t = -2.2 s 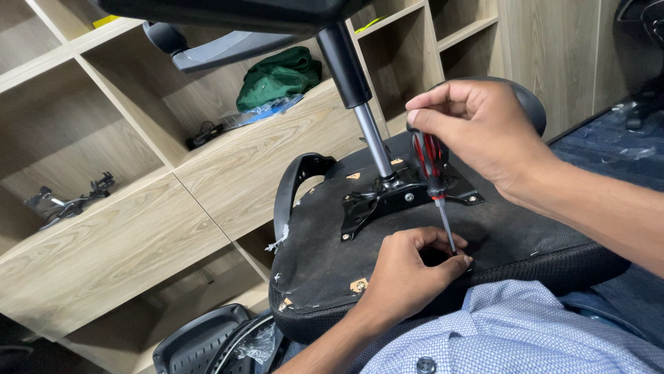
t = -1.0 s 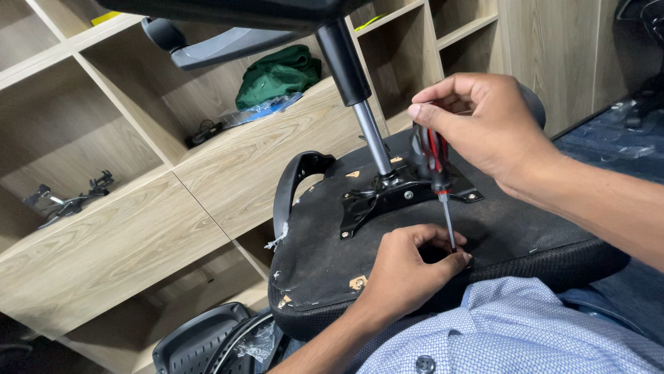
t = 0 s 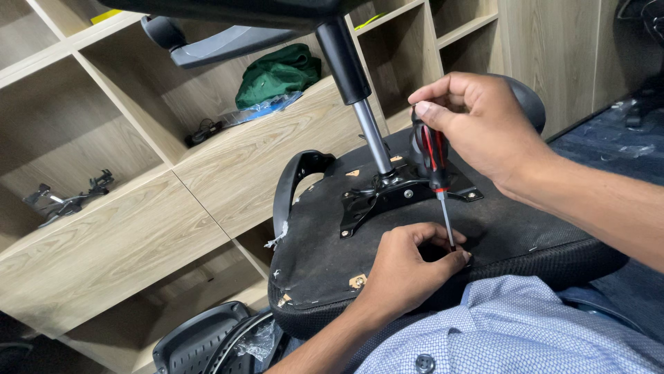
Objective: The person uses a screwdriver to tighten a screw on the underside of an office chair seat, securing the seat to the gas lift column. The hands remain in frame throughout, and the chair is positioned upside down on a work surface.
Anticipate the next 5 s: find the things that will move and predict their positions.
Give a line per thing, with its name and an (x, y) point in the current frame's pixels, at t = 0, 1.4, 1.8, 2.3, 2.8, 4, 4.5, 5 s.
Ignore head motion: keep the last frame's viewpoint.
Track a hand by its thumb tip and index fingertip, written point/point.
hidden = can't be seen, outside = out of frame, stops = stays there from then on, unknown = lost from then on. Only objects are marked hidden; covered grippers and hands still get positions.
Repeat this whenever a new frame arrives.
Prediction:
right hand: (420, 107)/(410, 105) (417, 113)/(409, 108) (411, 117)/(411, 110) (415, 110)/(407, 107) (414, 109)/(408, 106) (400, 125)/(407, 116) (414, 109)/(402, 109) (411, 111)/(407, 107)

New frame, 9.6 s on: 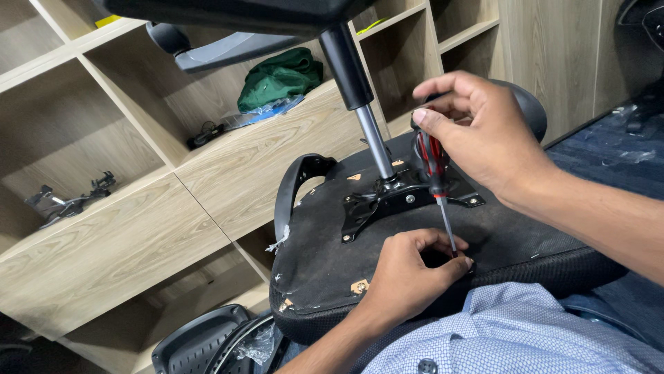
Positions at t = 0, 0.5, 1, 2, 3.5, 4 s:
right hand: (420, 117)/(416, 100) (410, 123)/(416, 115) stops

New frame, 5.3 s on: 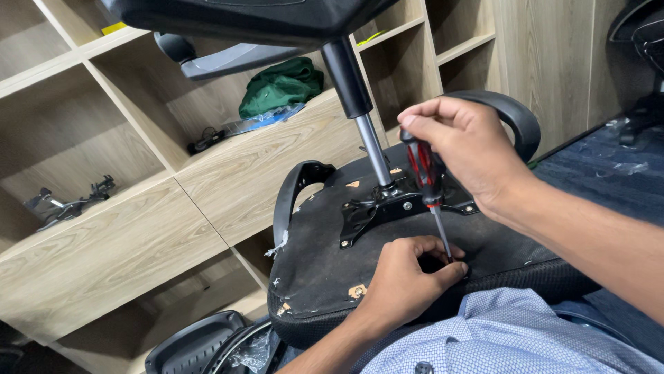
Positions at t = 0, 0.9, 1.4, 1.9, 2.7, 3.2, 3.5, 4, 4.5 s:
right hand: (408, 121)/(398, 124) (401, 121)/(401, 118) (406, 123)/(399, 123) (412, 115)/(401, 117) (404, 125)/(390, 122) (398, 127)/(392, 124) (406, 118)/(396, 119) (401, 123)/(393, 125) (393, 133)/(396, 126)

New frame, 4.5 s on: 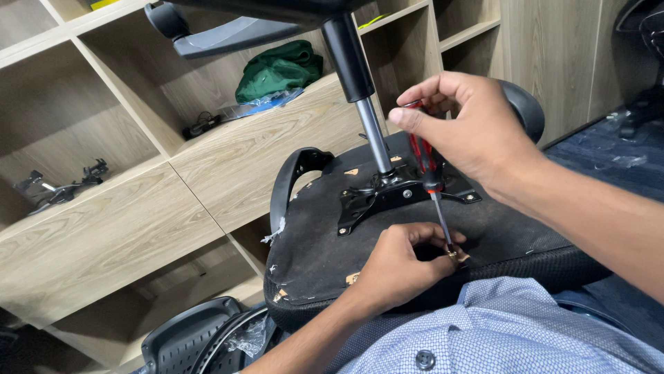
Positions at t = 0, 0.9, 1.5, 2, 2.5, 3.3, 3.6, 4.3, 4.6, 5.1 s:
left hand: (455, 262)/(461, 245) (440, 263)/(452, 222) (451, 259)/(458, 240) (461, 258)/(463, 247) (462, 256)/(462, 248) (462, 260)/(460, 252) stops
right hand: (397, 118)/(399, 111) (414, 107)/(411, 101) (414, 97)/(408, 106) (432, 99)/(427, 97) (409, 112)/(411, 105) (407, 109)/(408, 108) (417, 103)/(406, 106) (415, 104)/(410, 103) (408, 109)/(401, 113) (407, 112)/(399, 112)

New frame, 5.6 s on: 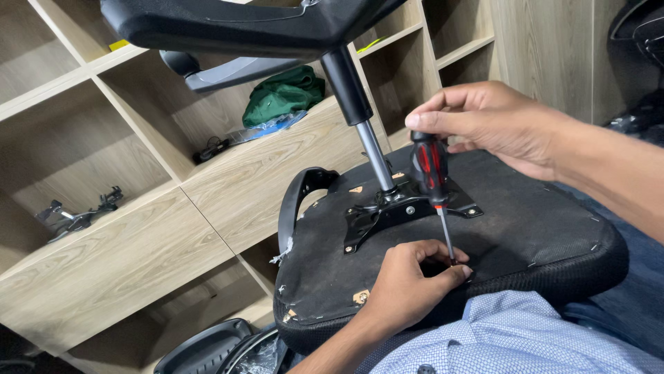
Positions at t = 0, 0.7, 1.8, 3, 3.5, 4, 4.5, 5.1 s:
right hand: (415, 125)/(411, 130) (423, 124)/(416, 122) (413, 131)/(410, 121) (398, 132)/(392, 129) (395, 134)/(401, 127) (399, 131)/(397, 128) (402, 131)/(394, 125) (397, 136)/(398, 132)

